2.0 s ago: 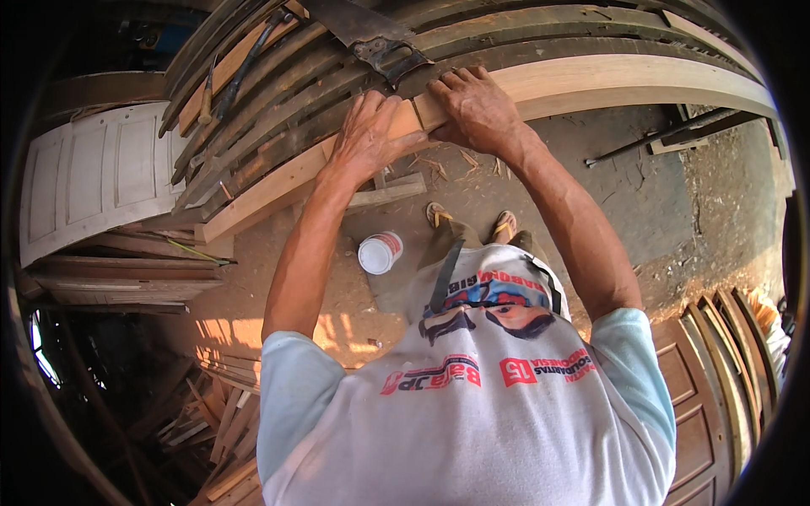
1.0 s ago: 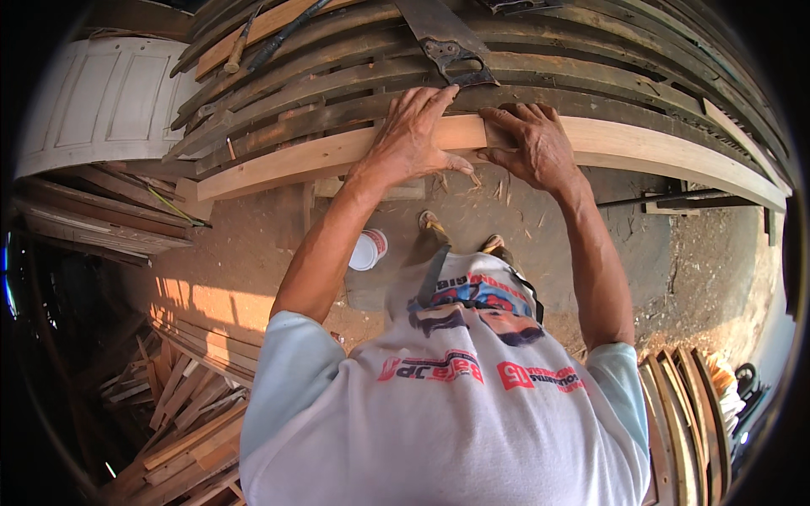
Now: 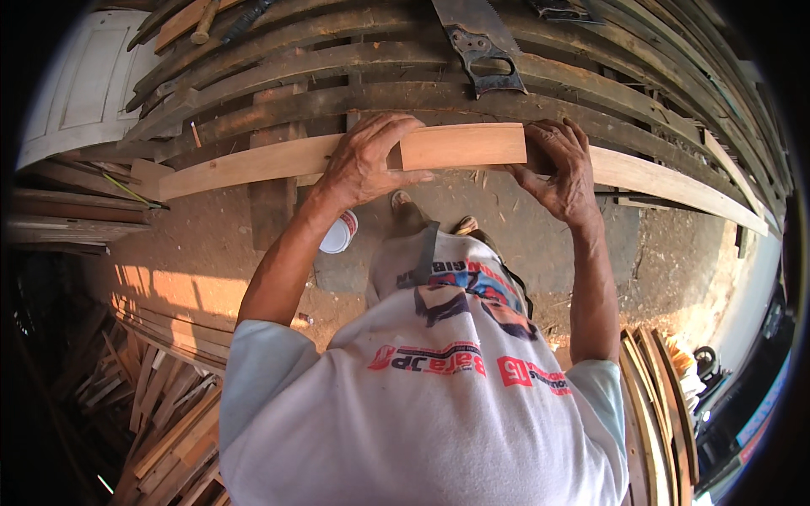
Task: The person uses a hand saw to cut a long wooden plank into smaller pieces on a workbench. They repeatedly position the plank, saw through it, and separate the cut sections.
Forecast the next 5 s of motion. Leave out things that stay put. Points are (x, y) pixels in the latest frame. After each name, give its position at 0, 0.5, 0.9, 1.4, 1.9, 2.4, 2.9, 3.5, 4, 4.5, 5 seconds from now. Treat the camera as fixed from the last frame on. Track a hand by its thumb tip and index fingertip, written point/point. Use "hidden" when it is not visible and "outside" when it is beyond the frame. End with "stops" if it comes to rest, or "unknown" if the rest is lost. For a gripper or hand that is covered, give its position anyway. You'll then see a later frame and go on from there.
short wooden block: (462, 145) (471, 159) (469, 168) (459, 175) (461, 171) (469, 157) (464, 160) (454, 159) (464, 157) stops
left hand: (424, 178)/(417, 125) (420, 187)/(416, 127) (419, 189)/(412, 138) (404, 196)/(400, 146) (404, 191)/(406, 139) (418, 175)/(413, 127) (415, 168)/(410, 138) (416, 184)/(410, 152) (427, 181)/(416, 125) (425, 190)/(415, 137) (422, 191)/(414, 138)
right hand: (514, 170)/(525, 124) (513, 186)/(523, 136) (511, 197)/(519, 141) (515, 200)/(516, 147) (516, 197)/(514, 142) (514, 193)/(529, 127) (512, 180)/(515, 151) (504, 189)/(506, 154) (516, 185)/(513, 143) (522, 191)/(518, 141) (512, 191)/(509, 141)

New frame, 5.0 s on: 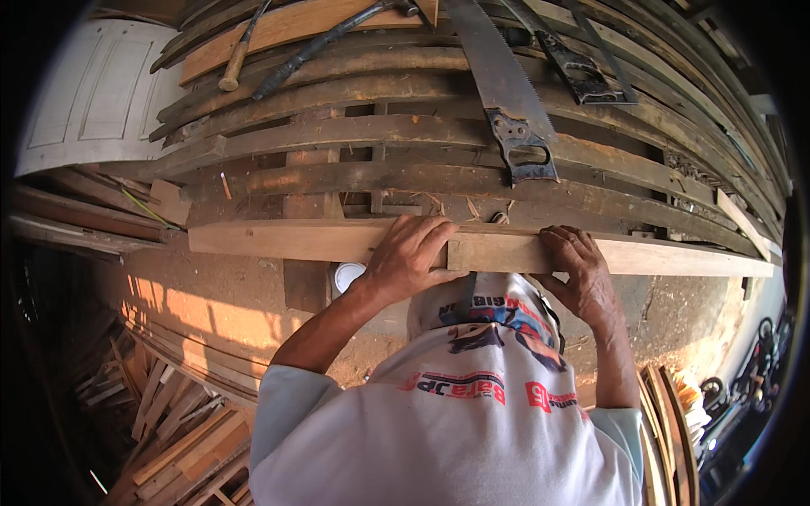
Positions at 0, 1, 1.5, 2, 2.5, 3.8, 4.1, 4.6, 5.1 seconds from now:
short wooden block: (500, 250) (504, 245) (507, 248) (506, 246) (486, 241) (448, 169) (465, 176) (477, 175) (396, 172)
narrow pale wooden plank: (744, 224) (744, 224) (744, 224) (744, 224) (744, 224) (746, 226) (738, 213) (709, 217) (666, 210)
left hand: (457, 275)/(452, 227) (474, 260)/(488, 213) (477, 261)/(491, 218) (467, 260)/(477, 212) (469, 265)/(452, 212) (440, 200)/(416, 189) (449, 183)/(442, 190) (452, 163)/(465, 182) (383, 170)/(366, 160)
right hand: (538, 277)/(540, 233) (516, 269)/(526, 229) (517, 266)/(531, 224) (519, 271)/(545, 221) (637, 249)/(653, 228) (706, 209)/(712, 193) (689, 202)/(701, 179) (656, 217)/(667, 171) (587, 206)/(591, 156)

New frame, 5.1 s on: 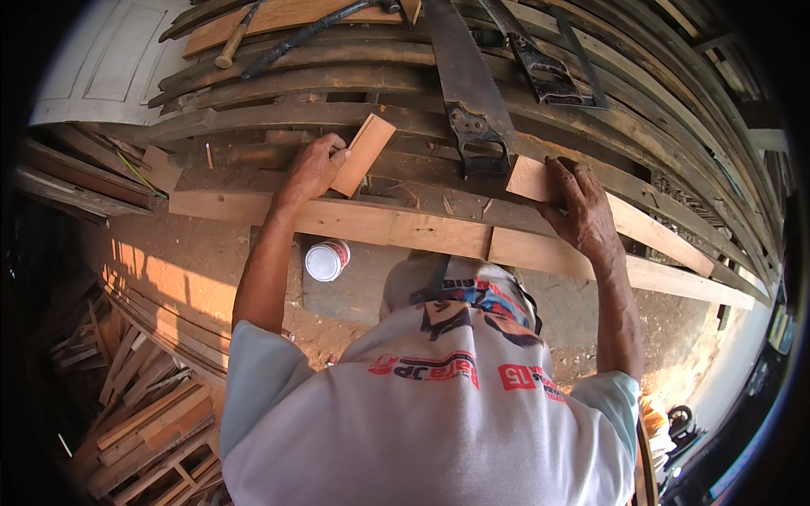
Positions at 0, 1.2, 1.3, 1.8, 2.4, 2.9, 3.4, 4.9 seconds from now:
narrow pale wooden plank: (626, 220) (594, 247) (586, 266) (556, 280) (540, 261) (541, 255) (545, 255) (624, 198)
left hand: (350, 151)/(339, 141) (449, 205)/(432, 171) (434, 232)/(419, 189) (403, 247)/(402, 194) (393, 249)/(400, 198) (390, 251)/(397, 207) (394, 253)/(400, 206) (511, 243)/(503, 191)
right hand: (545, 208)/(552, 157) (597, 261)/(613, 200) (590, 279)/(601, 223) (563, 292)/(570, 239) (562, 277)/(562, 226) (562, 280)/(561, 226) (558, 282)/(564, 227) (638, 224)/(643, 188)

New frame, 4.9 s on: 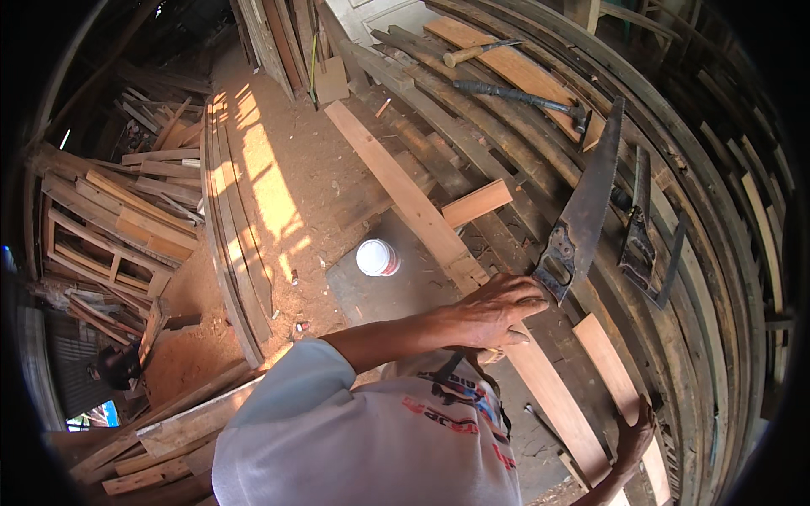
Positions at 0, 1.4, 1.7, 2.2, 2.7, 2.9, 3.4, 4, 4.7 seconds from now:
narrow pale wooden plank: (624, 392) (632, 407) stops
dark-handled claw hammer: (525, 97) (529, 100) (533, 97) (575, 82) (552, 68) stops
wooden-handled chisel: (478, 51) (478, 51) (478, 51) (478, 51) (476, 51) (502, 39) (603, 93) (589, 87) (589, 87)
large hand saw: (590, 202) (594, 199) (593, 197) (590, 196) (592, 199) (592, 198) (592, 202) (597, 201) (621, 231)
left hand: (519, 345)/(545, 305) (506, 108)/(505, 93) (505, 102)/(504, 92) (557, 73)/(555, 61) (462, 66)/(453, 53) (498, 56)/(490, 43) (585, 105)/(590, 78) (544, 111)/(561, 108) (513, 94)/(527, 92)
right hand: (618, 422)/(643, 396) (533, 295)/(567, 260) (526, 295)/(565, 261) (536, 292)/(576, 274) (538, 295)/(579, 272) (537, 294)/(578, 275) (537, 297)/(576, 277) (543, 292)/(582, 271) (566, 289)/(588, 282)

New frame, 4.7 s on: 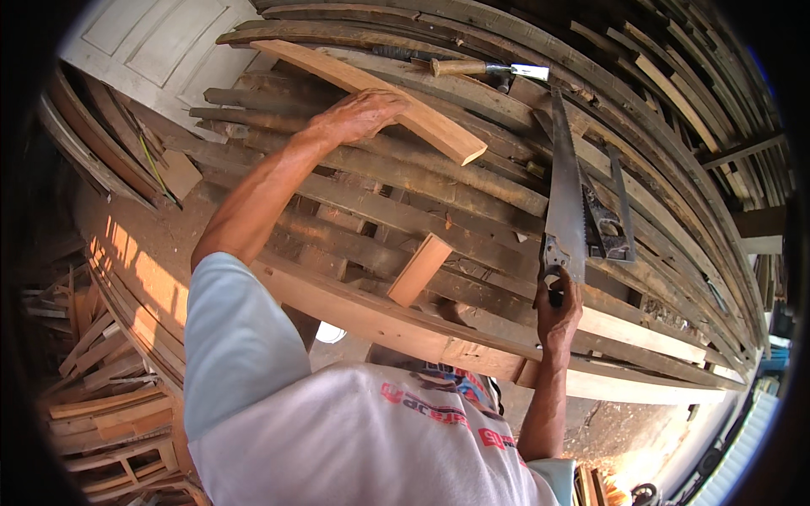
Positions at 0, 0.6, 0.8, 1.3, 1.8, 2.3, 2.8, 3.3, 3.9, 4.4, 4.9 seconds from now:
short wooden block: (419, 269) (419, 269) (419, 269) (419, 269) (419, 269) (419, 269) (419, 269) (424, 263) (552, 372) (530, 373) (530, 379)
wide orange-brown board: (377, 92) (381, 155) (369, 177) (389, 258) (413, 346) (406, 366) (402, 325) (377, 324) (415, 323) (429, 322) (432, 318)
left hand: (390, 115)/(405, 104) (388, 190)/(410, 170) (373, 210)/(382, 170) (363, 228)/(374, 219) (362, 332)/(382, 328) (349, 360)/(363, 351) (378, 342)/(412, 328) (409, 366)/(426, 322) (411, 361)/(431, 313) (493, 377)/(525, 354) (482, 375)/(515, 355)
right hand: (540, 288)/(557, 270) (475, 267)/(482, 224) (473, 297)/(466, 267) (483, 399)/(492, 389) (522, 413)/(539, 391) (509, 422)/(529, 404) (590, 387)/(610, 365) (429, 253)/(442, 219) (596, 381)/(596, 365) (526, 393)/(555, 380) (524, 394)/(549, 384)

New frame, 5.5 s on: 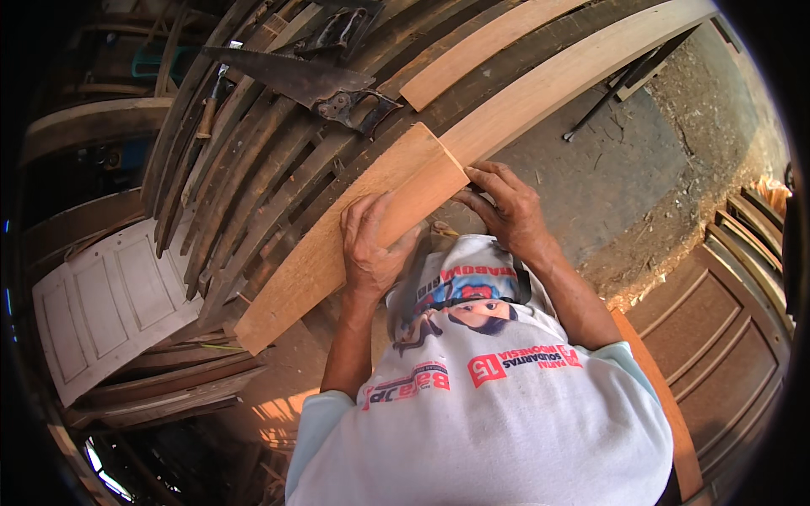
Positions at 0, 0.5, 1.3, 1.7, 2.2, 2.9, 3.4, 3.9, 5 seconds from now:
short wooden block: (424, 194) (423, 195) (427, 193) (424, 193) (409, 210) stops
wide orange-brown board: (332, 243) (341, 242) (349, 245) (354, 244) (347, 273) stops
left hand: (410, 229)/(390, 192) (412, 229)/(392, 194) (419, 228)/(397, 192) (421, 230)/(391, 190) (370, 260)/(345, 243) (323, 277)/(303, 267) (325, 279)/(307, 269) (323, 279)/(306, 270) (258, 242)/(240, 230)
right hand: (463, 198)/(465, 171) (466, 194)/(466, 170) (494, 206)/(504, 174) (530, 114)/(532, 95) (423, 153)/(425, 131) (267, 98)/(265, 95) (262, 100)/(261, 100) (265, 96)/(262, 99) (273, 68)/(276, 68)

